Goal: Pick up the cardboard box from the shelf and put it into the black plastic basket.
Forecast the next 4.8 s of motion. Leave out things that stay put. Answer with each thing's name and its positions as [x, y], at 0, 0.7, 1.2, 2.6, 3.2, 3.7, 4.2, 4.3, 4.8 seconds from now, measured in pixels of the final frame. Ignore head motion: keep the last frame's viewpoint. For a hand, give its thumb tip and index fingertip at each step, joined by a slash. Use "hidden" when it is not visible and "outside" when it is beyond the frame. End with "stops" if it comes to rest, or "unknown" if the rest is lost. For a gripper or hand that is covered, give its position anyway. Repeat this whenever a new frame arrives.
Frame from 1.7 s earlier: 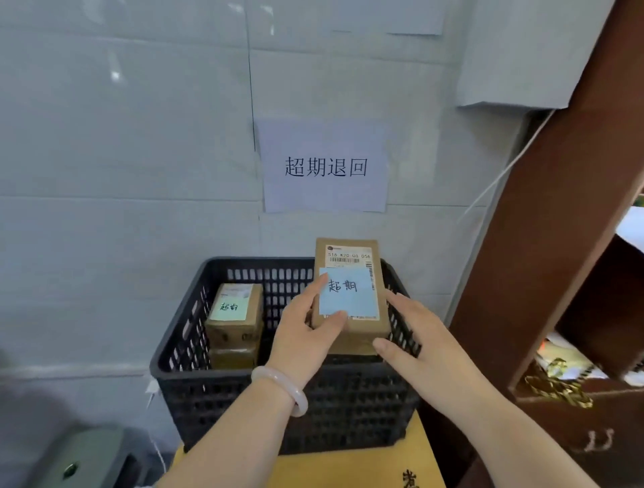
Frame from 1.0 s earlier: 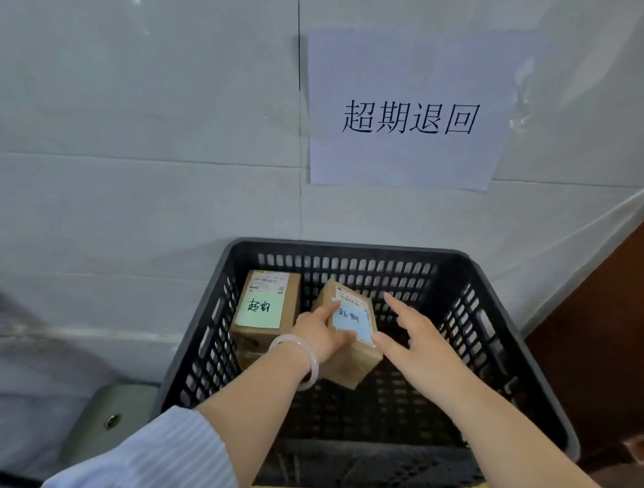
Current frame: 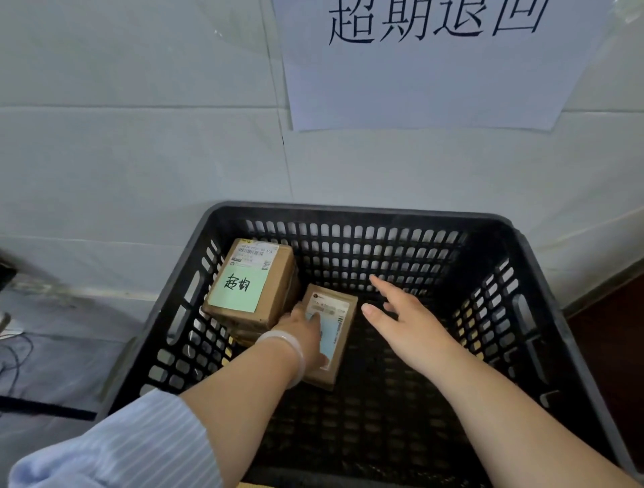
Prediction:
small cardboard box with blue note: [325, 334] [319, 315] [305, 313] hidden hidden hidden hidden hidden hidden
left hand: [323, 355]/[316, 309] [317, 350]/[342, 308] [460, 339]/[467, 252] unknown
right hand: [362, 302]/[370, 270] [362, 315]/[369, 274] [476, 371]/[534, 290] unknown

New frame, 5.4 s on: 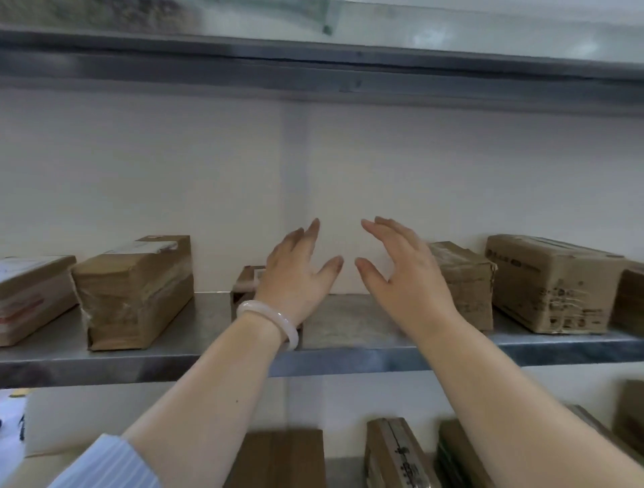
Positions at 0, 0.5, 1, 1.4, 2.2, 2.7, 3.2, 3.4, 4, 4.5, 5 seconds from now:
medium cardboard box with blue note: [465, 282] [466, 284] [468, 263] [469, 259] [455, 251] [347, 317] hidden hidden hidden hidden hidden
left hand: [341, 252]/[315, 217] [465, 274]/[436, 247] [465, 260]/[425, 244] [448, 266]/[429, 249] [463, 284]/[412, 245] [319, 361]/[275, 298] unknown
right hand: [358, 258]/[362, 218] [467, 276]/[494, 247] [472, 291]/[464, 248] [485, 271]/[473, 260] [483, 272]/[487, 233] [335, 344]/[366, 277] unknown

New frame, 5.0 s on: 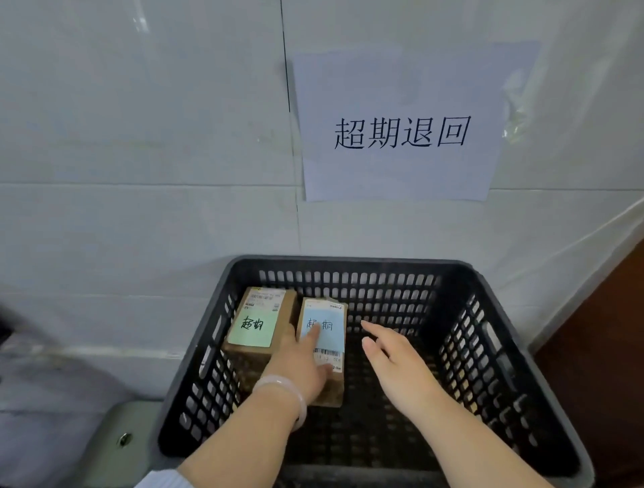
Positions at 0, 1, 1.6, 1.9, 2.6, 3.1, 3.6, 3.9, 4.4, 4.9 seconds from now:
left hand: [329, 359]/[317, 316] [493, 408]/[509, 327] unknown
right hand: [365, 335]/[361, 317] [488, 460]/[563, 380] unknown

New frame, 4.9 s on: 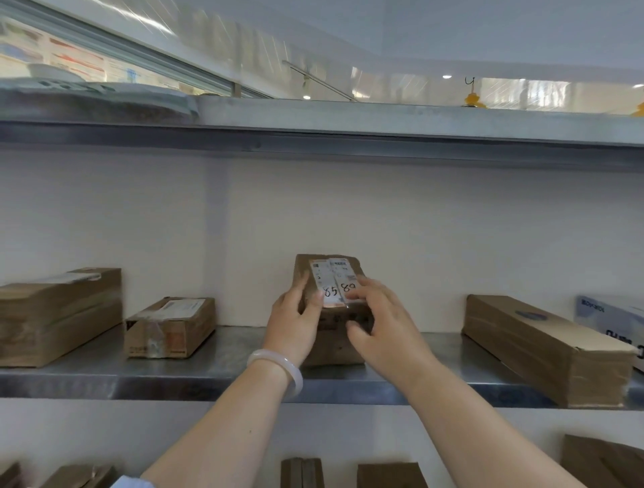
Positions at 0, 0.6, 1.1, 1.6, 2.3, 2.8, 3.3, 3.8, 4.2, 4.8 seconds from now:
cardboard box with black printed pattern: [330, 307] [317, 319] [322, 323] [322, 323] [322, 323] [322, 323] [322, 323] [322, 323] [322, 323] hidden
long cardboard box with blue note: [546, 348] [546, 348] [546, 348] [572, 351] [552, 306] [553, 317] [550, 335] [457, 372] outside hidden
left hand: [323, 288]/[312, 269] [319, 302]/[307, 275] [497, 339]/[482, 296] [587, 338]/[560, 321] [569, 325]/[512, 296] [544, 338]/[501, 307] [568, 372]/[521, 331] [519, 474]/[420, 385] outside unknown
right hand: [350, 321]/[347, 289] [339, 326]/[352, 281] [534, 308]/[541, 279] [613, 332]/[599, 345] [614, 349]/[601, 311] [602, 373]/[594, 325] [599, 384]/[607, 339] [511, 465]/[518, 384] outside unknown

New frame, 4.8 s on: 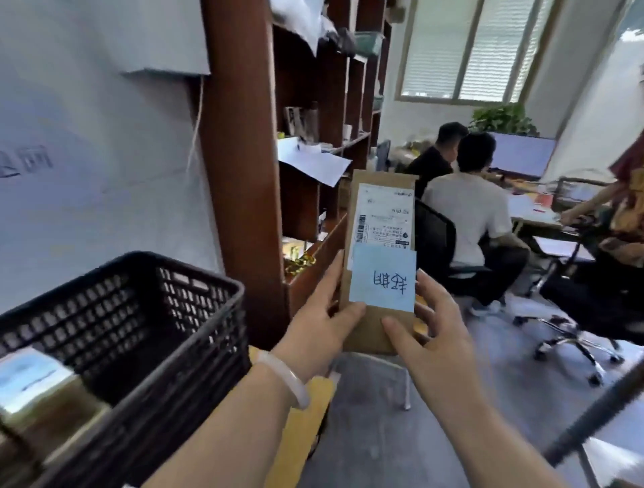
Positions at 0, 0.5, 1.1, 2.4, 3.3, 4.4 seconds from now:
long cardboard box with blue note: [380, 262] [204, 253] [117, 294] [119, 371] [89, 341] hidden
left hand: [361, 299]/[348, 247] [212, 285]/[164, 246] [124, 307]/[73, 296] [138, 378]/[107, 376] [194, 315]/[173, 272] unknown
right hand: [385, 321]/[411, 272] [226, 289]/[228, 243] [142, 297]/[137, 270] [140, 382]/[122, 361] [198, 326]/[199, 270] unknown

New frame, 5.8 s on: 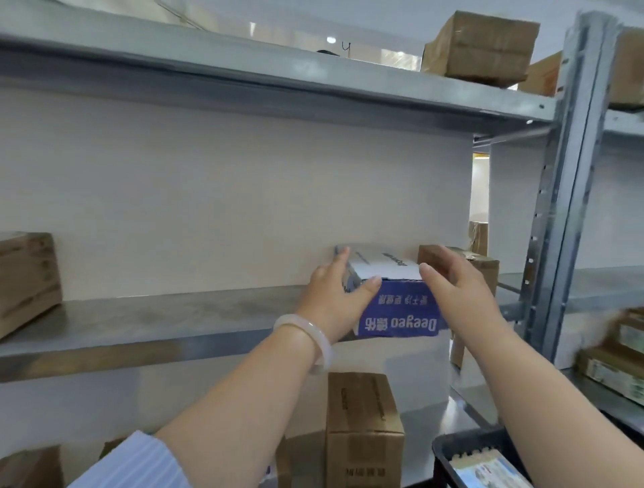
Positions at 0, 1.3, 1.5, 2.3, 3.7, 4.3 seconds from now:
blue and white Deeyeo box: [392, 292] [272, 284] [264, 283] [244, 306] [272, 292] [272, 292]
small cardboard box with red stripe: [471, 269] [471, 269] [471, 269] [471, 269] [468, 267] [457, 252]
left hand: [378, 275]/[349, 245] [246, 267]/[260, 273] [228, 266]/[241, 239] [220, 265]/[224, 283] [465, 275]/[447, 251] [447, 244]/[425, 253]
right hand: [421, 260]/[437, 245] [264, 282]/[289, 235] [259, 272]/[278, 236] [273, 272]/[281, 256] [480, 261]/[484, 260] [462, 262]/[457, 248]

